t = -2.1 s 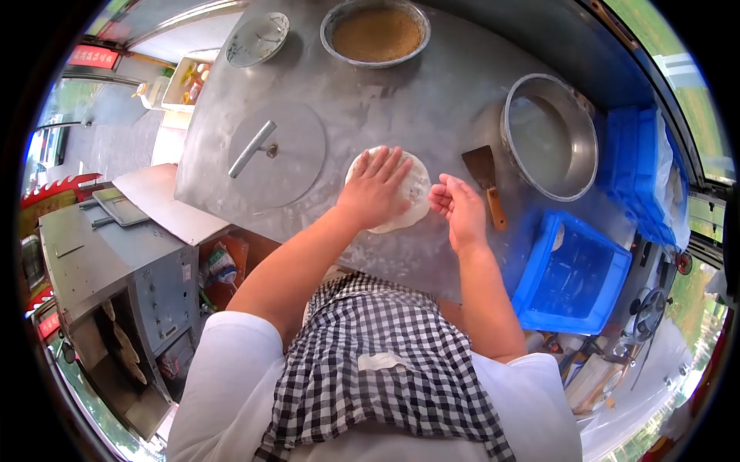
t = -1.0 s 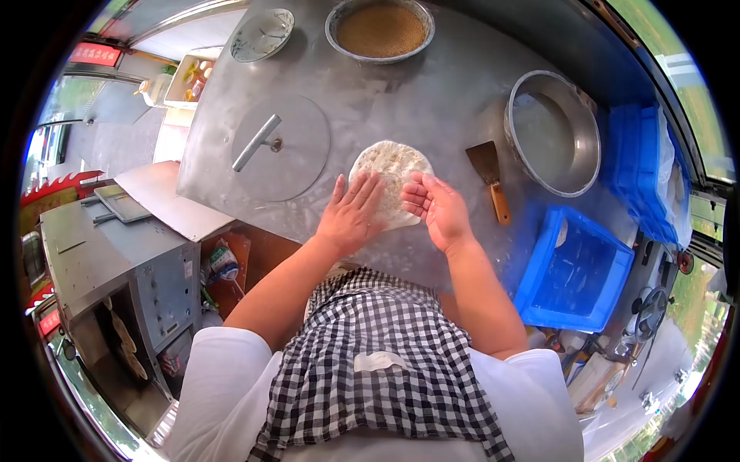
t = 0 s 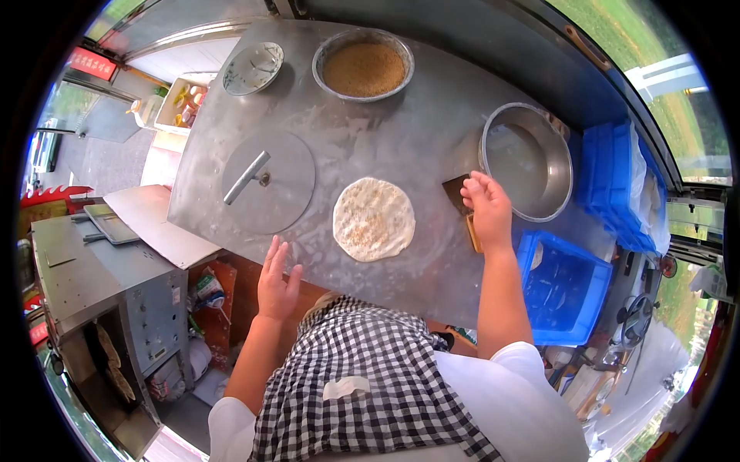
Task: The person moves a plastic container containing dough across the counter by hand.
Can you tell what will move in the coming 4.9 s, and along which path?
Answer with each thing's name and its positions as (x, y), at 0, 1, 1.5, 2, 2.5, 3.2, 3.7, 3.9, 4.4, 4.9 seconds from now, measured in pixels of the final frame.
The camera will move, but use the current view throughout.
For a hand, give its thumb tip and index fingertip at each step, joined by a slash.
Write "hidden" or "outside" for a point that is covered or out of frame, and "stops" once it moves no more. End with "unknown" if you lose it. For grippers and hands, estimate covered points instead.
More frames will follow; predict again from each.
metal scraper with wooden handle: (464, 206) (471, 111) (389, 182) (385, 159) (370, 152) (382, 180) (368, 232) (417, 197) (439, 200) (446, 209)
left hand: (298, 267)/(286, 244) (317, 240)/(314, 220) (316, 239)/(312, 221) (315, 238)/(312, 222) (314, 239)/(311, 223) (314, 239)/(312, 224) (314, 239)/(311, 225) (307, 238)/(304, 223) (252, 186)/(243, 171) (259, 188)/(255, 178)
right hand: (471, 181)/(469, 176) (478, 118)/(480, 110) (399, 184)/(400, 175) (393, 160)/(394, 153) (380, 160)/(376, 153) (385, 186)/(381, 177) (388, 253)/(379, 240) (423, 217)/(417, 198) (444, 227)/(441, 212) (445, 255)/(451, 230)

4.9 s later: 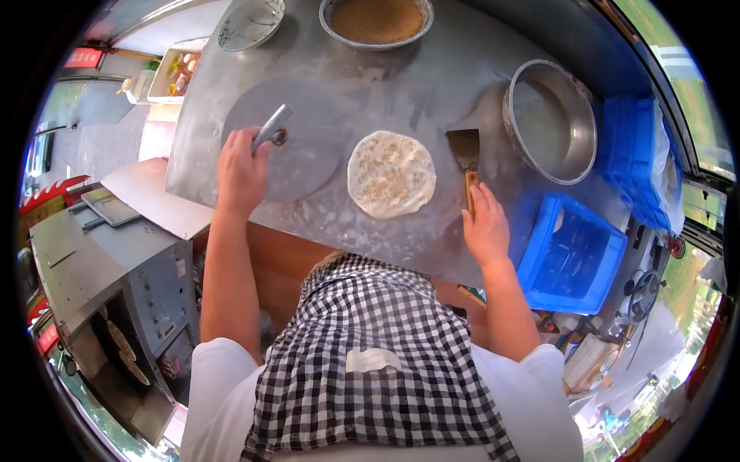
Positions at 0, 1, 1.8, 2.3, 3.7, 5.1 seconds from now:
metal scraper with wooden handle: (468, 165) (493, 167) stops
round metal dough press with handle: (282, 137) (394, 176) (392, 173) (394, 165) (401, 168) (402, 164)
left hand: (264, 145)/(260, 134) (372, 145)/(375, 137) (393, 161)/(389, 124) (390, 166)/(384, 128) (398, 192)/(382, 143) (398, 186)/(376, 136)
right hand: (468, 213)/(475, 187) (446, 185)/(455, 161) (410, 167)/(424, 136) (406, 162)/(421, 128) (406, 158)/(419, 126) (406, 156)/(417, 122)

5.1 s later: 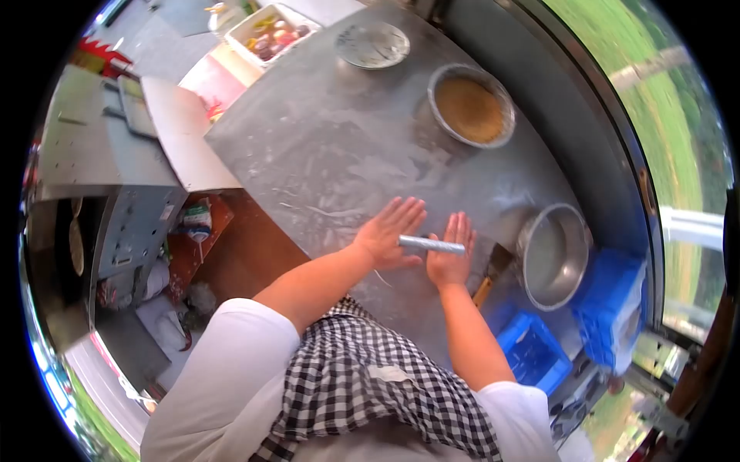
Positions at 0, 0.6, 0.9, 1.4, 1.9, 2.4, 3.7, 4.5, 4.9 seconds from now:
round metal dough press with handle: (423, 240) (422, 244) (419, 244) (418, 241) (419, 241) (419, 240) (419, 237) (405, 192) (322, 168)
left hand: (417, 259)/(422, 211) (417, 261)/(428, 216) (418, 254)/(423, 209) (413, 250)/(419, 208) (414, 251)/(419, 208) (412, 249)/(421, 208) (443, 210)/(439, 195) (415, 199)/(412, 190) (321, 168)/(314, 159)
right hand: (433, 237)/(457, 215) (436, 239)/(460, 218) (438, 239)/(461, 220) (434, 237)/(455, 217) (435, 240)/(453, 219) (438, 240)/(456, 221) (436, 247)/(460, 229) (490, 262)/(502, 250) (454, 258)/(469, 251)

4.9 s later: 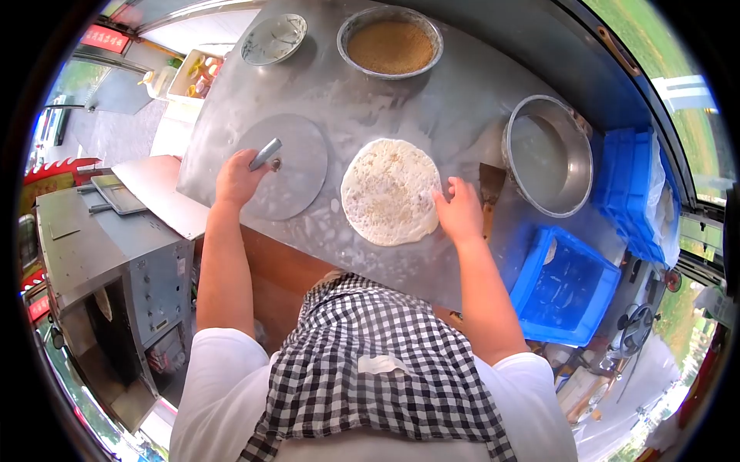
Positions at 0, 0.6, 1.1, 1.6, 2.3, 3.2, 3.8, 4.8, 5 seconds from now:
round raw flatbread dough: (391, 192) (379, 186) (373, 185) (362, 185) (354, 184) (272, 234) (161, 383) (120, 393) (115, 383)
left hand: (268, 166)/(259, 161) (362, 209)/(361, 182) (358, 208)/(354, 184) (356, 213)/(352, 193) (373, 204)/(367, 187) (335, 220)/(347, 209) (266, 273)/(265, 265) (121, 365)/(121, 364) (118, 370)/(117, 370)
right hand: (436, 195)/(451, 182) (428, 187)/(435, 189) (422, 179)/(436, 175) (421, 181)/(427, 184) (412, 182)/(418, 187) (322, 274)/(331, 266) (246, 360)/(238, 335) (149, 373)/(143, 368) (140, 365)/(135, 361)

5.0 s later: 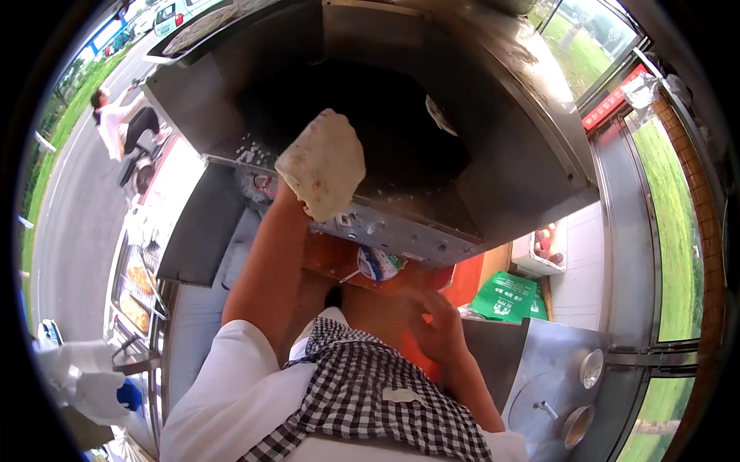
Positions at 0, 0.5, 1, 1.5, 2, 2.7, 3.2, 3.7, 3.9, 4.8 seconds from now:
round raw flatbread dough: (323, 164) (331, 127) (335, 119) (341, 123) (346, 118) (355, 128) (365, 136) (371, 131) (375, 121) (386, 128)
left hand: (332, 161)/(331, 160) (354, 143)/(364, 126) (381, 159)/(385, 130) (379, 152)/(376, 117) (379, 172)/(386, 141) (380, 152)/(380, 119) (383, 126)/(375, 100) (391, 130)/(393, 108) (377, 167)/(389, 138) (408, 185)/(423, 151)
right hand: (409, 312)/(406, 292) (389, 244)/(395, 231) (389, 218)/(388, 210) (398, 217)/(394, 207) (376, 212)/(378, 199) (369, 205)/(372, 194) (371, 208)/(376, 197) (369, 210)/(373, 199) (377, 219)/(382, 209) (376, 220)/(377, 206)

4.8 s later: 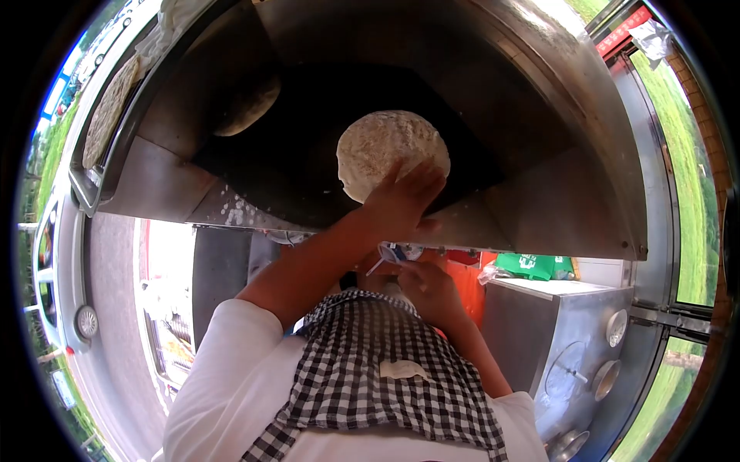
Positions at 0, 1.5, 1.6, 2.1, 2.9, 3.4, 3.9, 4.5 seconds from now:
round raw flatbread dough: (392, 157) (418, 147) stops
left hand: (432, 223)/(443, 177) (390, 200)/(375, 150) (390, 198)/(374, 149) (393, 212)/(389, 164) (300, 189)/(285, 159) (279, 219)/(265, 186) (255, 244)/(239, 212) (314, 284)/(299, 249)
right hand: (406, 280)/(403, 262) (414, 279)/(416, 265) (413, 279)/(414, 264) (407, 278)/(409, 266) (398, 273)/(400, 258) (386, 271)/(391, 255) (361, 283)/(365, 268) (419, 301)/(420, 288)

